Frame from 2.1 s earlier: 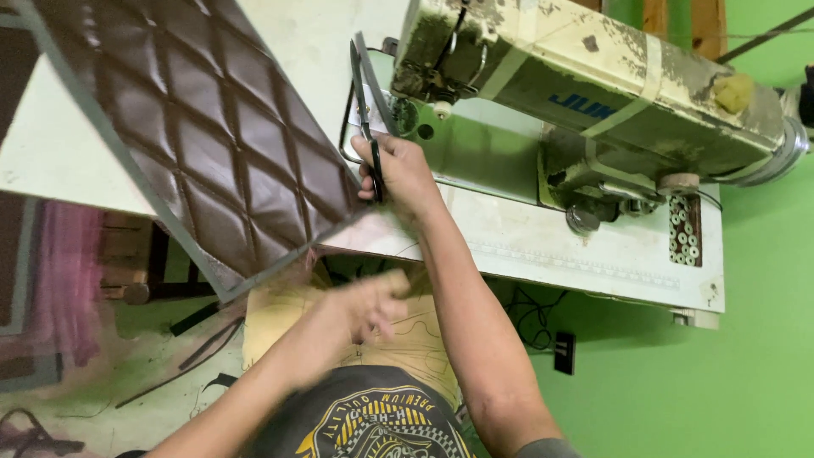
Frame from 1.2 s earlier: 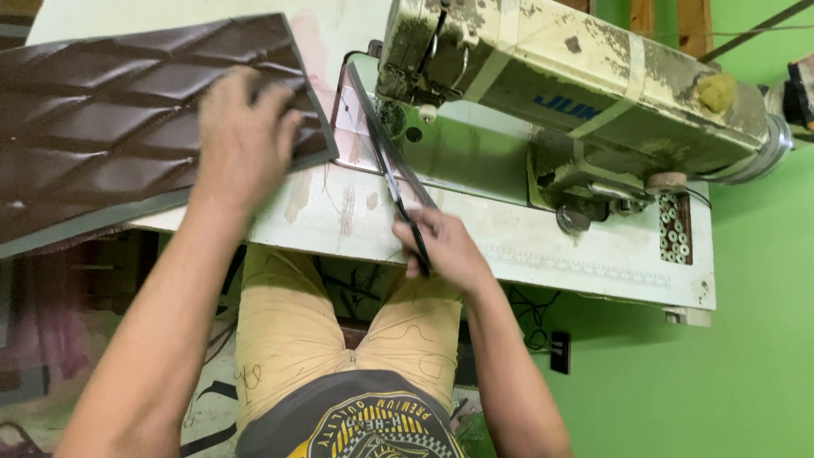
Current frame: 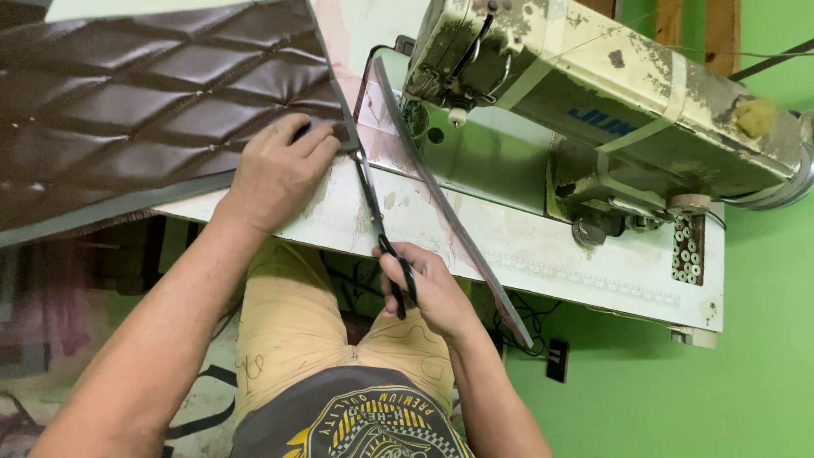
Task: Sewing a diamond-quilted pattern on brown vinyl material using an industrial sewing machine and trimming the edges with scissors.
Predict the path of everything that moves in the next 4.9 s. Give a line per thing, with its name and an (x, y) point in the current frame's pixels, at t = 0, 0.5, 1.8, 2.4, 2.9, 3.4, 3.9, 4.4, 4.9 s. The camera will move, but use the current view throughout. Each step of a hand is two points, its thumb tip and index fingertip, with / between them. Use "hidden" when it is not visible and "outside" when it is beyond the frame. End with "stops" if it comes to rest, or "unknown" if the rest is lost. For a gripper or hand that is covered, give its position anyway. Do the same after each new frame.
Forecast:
brown diamond-quilted vinyl panel: (146, 108) (149, 111) (149, 115) (157, 123) (156, 128) (154, 133) stops
black tailor's scissors: (379, 229) (377, 208) (373, 210) (378, 196) (377, 191) (373, 186) (371, 171) stops
left hand: (332, 146)/(329, 145) (335, 156)/(333, 151) (345, 157)/(342, 151) (348, 173)/(351, 158) (347, 181)/(354, 167) (348, 189)/(356, 175) (350, 193)/(359, 179) (345, 197)/(356, 183) (343, 195)/(354, 179)
right hand: (380, 255)/(372, 257) (372, 232)/(366, 240) (366, 238)/(365, 239) (370, 226)/(367, 237) (370, 221)/(369, 232) (364, 213)/(363, 223) (362, 195)/(362, 211) (361, 185)/(361, 210) (358, 188)/(360, 205)

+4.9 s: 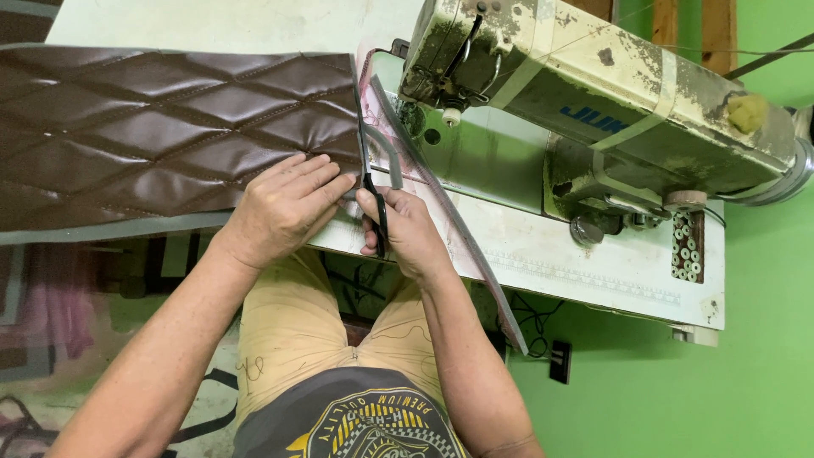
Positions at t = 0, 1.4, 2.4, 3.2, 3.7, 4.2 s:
brown diamond-quilted vinyl panel: (153, 140) (150, 149) (132, 78) (113, 85) (112, 90) (135, 125)
black tailor's scissors: (366, 165) (365, 149) (365, 152) (338, 139) (338, 126) (363, 134)
short gray edge strip: (389, 150) (389, 150) (389, 150) (389, 150) (347, 99) hidden
left hand: (340, 195)/(351, 179) (335, 214)/(344, 202) (313, 127)/(314, 119) (280, 112)/(288, 115) (285, 122)/(294, 123) (299, 70)/(309, 39)
right hand: (355, 188)/(358, 205) (358, 165)/(358, 193) (354, 174)/(360, 194) (346, 138)/(326, 171) (333, 135)/(330, 157) (352, 160)/(350, 167)

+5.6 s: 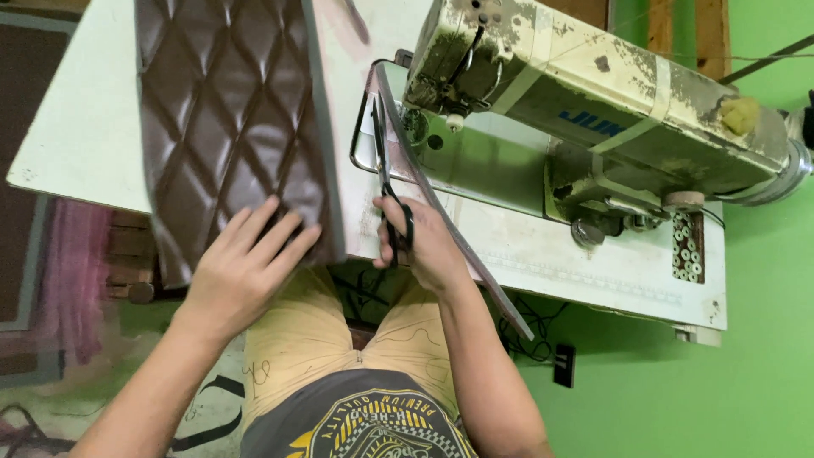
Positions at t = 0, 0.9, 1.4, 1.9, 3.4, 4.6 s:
brown diamond-quilted vinyl panel: (235, 108) (234, 89) (233, 93) (235, 96) (247, 107) (259, 118)
black tailor's scissors: (384, 178) (361, 259) (368, 254) (366, 254) (362, 229) (363, 202)
left hand: (274, 247)/(310, 230) (313, 212)/(338, 197) (307, 214)/(337, 198) (320, 215)/(337, 202) (347, 231)/(353, 219) (352, 250)/(359, 241)
right hand: (378, 203)/(371, 211) (374, 303)/(356, 295) (375, 297)/(360, 290) (370, 298)/(361, 290) (355, 252)/(353, 262) (354, 219)/(354, 235)

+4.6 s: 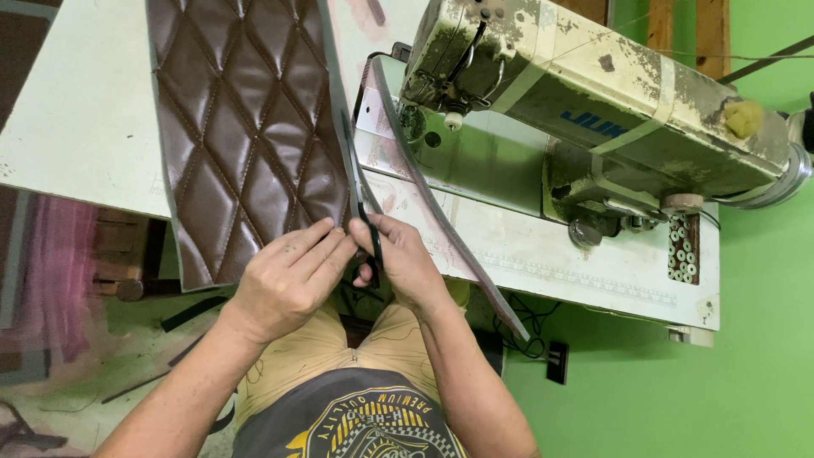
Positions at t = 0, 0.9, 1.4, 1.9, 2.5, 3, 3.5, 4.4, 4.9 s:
brown diamond-quilted vinyl panel: (251, 114) (258, 129) (264, 132) (266, 142) (274, 156) (272, 162) (275, 166) (262, 167) (267, 186)
black tailor's scissors: (359, 201) (363, 173) (363, 159) (363, 144) (365, 122) (363, 114) (363, 96) (355, 111) (357, 105)
left hand: (348, 252)/(355, 243) (354, 277)/(363, 264) (354, 291)/(366, 275) (347, 313)/(365, 293) (357, 338)/(373, 319) (354, 355)/(371, 330) (358, 362)/(372, 341) (314, 122)/(298, 78) (314, 154)/(297, 109)
right hand: (349, 219)/(349, 234) (352, 185)/(352, 209) (348, 175)/(348, 197) (347, 164)/(345, 186) (353, 139)/(355, 171) (352, 127)/(350, 162) (347, 106)/(340, 134) (334, 112)/(349, 140) (336, 108)/(347, 134)

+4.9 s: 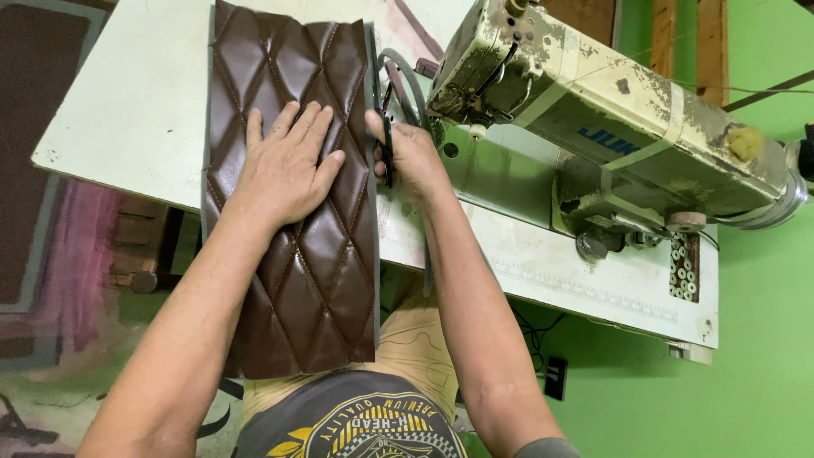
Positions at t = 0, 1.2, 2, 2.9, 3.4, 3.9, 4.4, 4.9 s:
brown diamond-quilted vinyl panel: (293, 184) (242, 134) (210, 166) (217, 131) (227, 107) (222, 100) stops
black tailor's scissors: (385, 112) (475, 201) (356, 101) (482, 207) (526, 196) (540, 218) stops
long gray edge strip: (417, 102) (417, 102) (417, 102) (417, 102) (417, 102) (430, 217) (454, 220) (487, 258)
short gray edge strip: (418, 28) (418, 28) (418, 28) (418, 28) (418, 28) outside (420, 12) hidden
long gray edge strip: (410, 83) (410, 83) (410, 83) (410, 83) (410, 83) (379, 150) (389, 153) (431, 197)
left hand: (342, 156)/(327, 113) (298, 106)/(283, 59) (275, 156)/(249, 82) (273, 104)/(247, 52) (292, 83)/(310, 30) (348, 32)/outside (378, 32)/(386, 28) (411, 201)/(420, 202)
right hand: (366, 113)/(372, 139) (460, 250)/(458, 222) (364, 96)/(342, 132) (467, 248)/(483, 227) (503, 233)/(519, 211) (415, 210)/(411, 205) (427, 215)/(420, 194) (411, 161)/(418, 176)

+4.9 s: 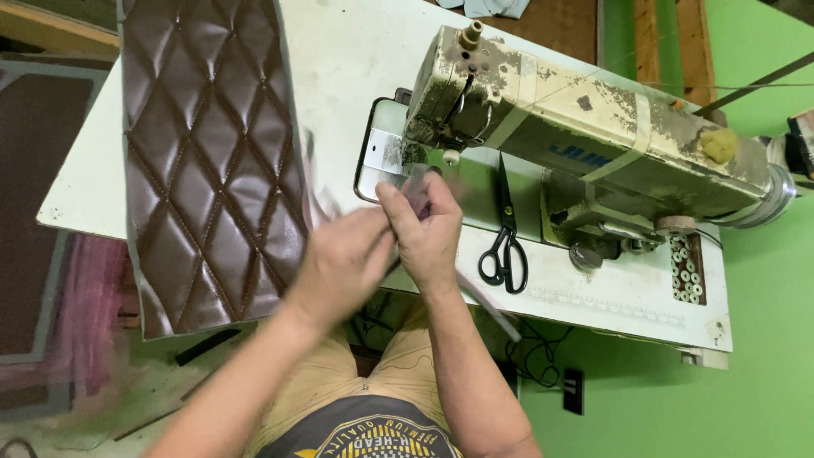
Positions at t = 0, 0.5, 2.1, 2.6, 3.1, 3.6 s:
brown diamond-quilted vinyl panel: (214, 153) (214, 153) (218, 152) (284, 156) stops
long gray edge strip: (458, 280) (414, 273) hidden hidden hidden hidden
long gray edge strip: (404, 223) (404, 268) hidden hidden hidden hidden
left hand: (391, 227)/(399, 227) (411, 272)/(422, 280) (145, 308)/(73, 252) (201, 319)/(149, 253) (41, 346)/(14, 341) (6, 345)/outside
right hand: (387, 189)/(395, 203) (489, 165)/(456, 192) (239, 249)/(240, 192) (288, 319)/(271, 253) (286, 310)/(271, 249) (286, 307)/(271, 248)

